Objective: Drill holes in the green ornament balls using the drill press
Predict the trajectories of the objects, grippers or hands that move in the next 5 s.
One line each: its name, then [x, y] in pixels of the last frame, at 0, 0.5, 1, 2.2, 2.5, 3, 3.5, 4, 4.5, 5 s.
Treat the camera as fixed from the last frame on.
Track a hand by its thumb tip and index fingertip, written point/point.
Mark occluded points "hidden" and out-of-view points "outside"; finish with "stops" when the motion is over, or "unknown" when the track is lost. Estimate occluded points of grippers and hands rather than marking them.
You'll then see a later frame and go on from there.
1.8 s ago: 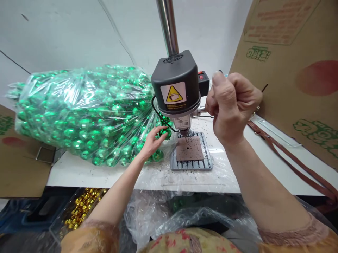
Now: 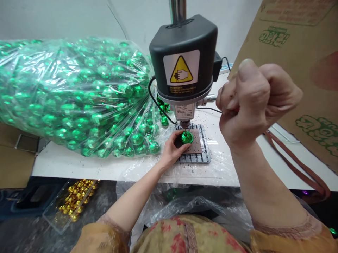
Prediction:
shiny green ornament ball: [187, 138] [187, 138] [187, 138] [192, 194] [192, 191] hidden hidden hidden hidden hidden
shiny green ornament ball: hidden hidden hidden hidden hidden hidden [166, 134] [169, 132] [179, 133] [184, 135]
left hand: [191, 143]/[184, 131] [191, 144]/[185, 132] [192, 144]/[185, 132] [194, 206]/[198, 197] [184, 189]/[189, 182] [167, 125]/[170, 118] [163, 130]/[164, 123] [162, 125]/[168, 125] [181, 134]/[176, 125] [186, 140]/[180, 128]
right hand: [243, 62]/[247, 107] [238, 100]/[232, 120] [233, 108]/[235, 129] unknown

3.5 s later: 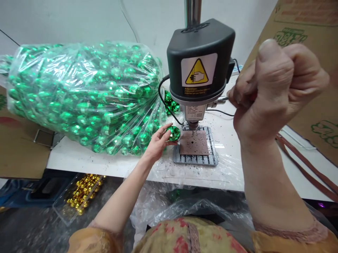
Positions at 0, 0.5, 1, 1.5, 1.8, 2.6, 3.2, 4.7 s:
shiny green ornament ball: [174, 134] [176, 132] [186, 133] [191, 136] [192, 137] stops
left hand: [171, 130]/[171, 123] [170, 125]/[176, 125] [188, 135]/[183, 126] [193, 141]/[187, 129] [196, 143]/[190, 130] [198, 145]/[191, 132] stops
right hand: [266, 46]/[258, 94] [265, 51]/[256, 96] [262, 54]/[260, 99] [267, 52]/[260, 98] [265, 51]/[260, 100] [262, 73]/[257, 115] [254, 98]/[249, 129] [256, 40]/[255, 90]

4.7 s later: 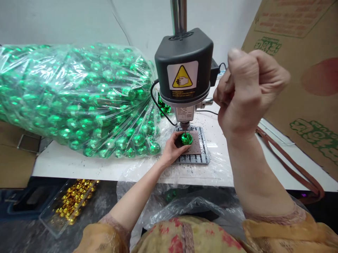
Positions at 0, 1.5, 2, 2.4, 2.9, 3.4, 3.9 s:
shiny green ornament ball: hidden hidden hidden hidden [164, 128] [178, 135] [183, 137]
right hand: [229, 52]/[233, 94] [241, 57]/[233, 99] [238, 61]/[234, 102] [237, 60]/[233, 104] [239, 61]/[234, 103] [240, 60]/[235, 101] [243, 60]/[235, 102]

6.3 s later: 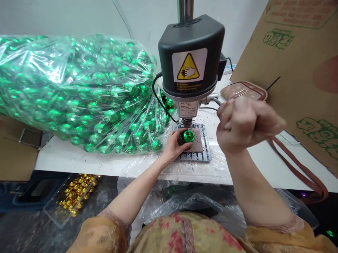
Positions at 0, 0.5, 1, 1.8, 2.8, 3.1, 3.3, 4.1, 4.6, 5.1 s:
shiny green ornament ball: [189, 136] [193, 181] hidden hidden hidden hidden hidden hidden hidden hidden
shiny green ornament ball: hidden hidden hidden [161, 121] [183, 132] [185, 133] [187, 135] stops
left hand: [191, 143]/[187, 130] [195, 190]/[198, 176] [168, 141]/[175, 140] [165, 125]/[166, 118] [183, 132]/[175, 129] [186, 134]/[179, 129] [190, 139]/[184, 129] [193, 140]/[186, 131] stops
right hand: [235, 99]/[241, 129] [251, 39]/[250, 85] [254, 42]/[244, 89] [255, 47]/[244, 93] [253, 48]/[246, 96] [255, 45]/[247, 95] [253, 47]/[248, 96] [247, 86]/[246, 123] [240, 100]/[241, 127] [229, 111]/[239, 132]

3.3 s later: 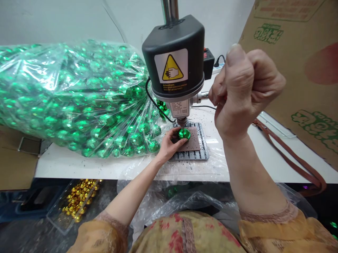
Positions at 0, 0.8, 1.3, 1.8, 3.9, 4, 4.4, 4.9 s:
shiny green ornament ball: hidden hidden hidden hidden hidden [162, 109] [165, 129] [176, 134]
right hand: [231, 46]/[233, 94] [230, 84]/[235, 120] [226, 97]/[232, 124] [218, 109]/[230, 129] [233, 45]/[227, 95] [232, 47]/[228, 96] [233, 48]/[228, 96] [233, 47]/[230, 95]

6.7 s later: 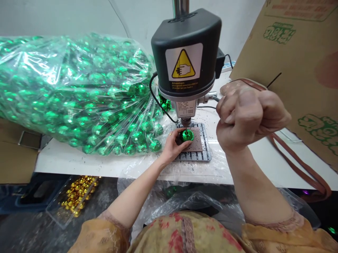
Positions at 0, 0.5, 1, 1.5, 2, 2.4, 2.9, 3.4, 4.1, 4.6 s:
drill press feed lever with red grip: [215, 98] [215, 99] [216, 102] [215, 93] [214, 94] [215, 94] [216, 94] [216, 95] [222, 94] [219, 94]
shiny green ornament ball: [187, 136] [187, 136] [187, 136] [183, 137] [194, 196] hidden hidden hidden hidden hidden
shiny green ornament ball: [158, 129] [158, 129] [158, 129] [158, 129] [158, 129] hidden hidden hidden hidden [159, 138]
left hand: [191, 141]/[186, 130] [191, 140]/[186, 130] [191, 140]/[185, 130] [188, 140]/[183, 131] [195, 203]/[203, 196] [160, 131]/[164, 128] [159, 123]/[162, 117] [162, 134]/[166, 132] [158, 133]/[163, 128] [166, 139]/[161, 130]
right hand: [241, 90]/[242, 123] [228, 107]/[240, 130] [224, 117]/[235, 137] [241, 32]/[244, 82] [250, 29]/[246, 81] [250, 33]/[244, 85] [248, 38]/[244, 86] [248, 41]/[243, 89] [251, 34]/[246, 90] [254, 40]/[239, 93]

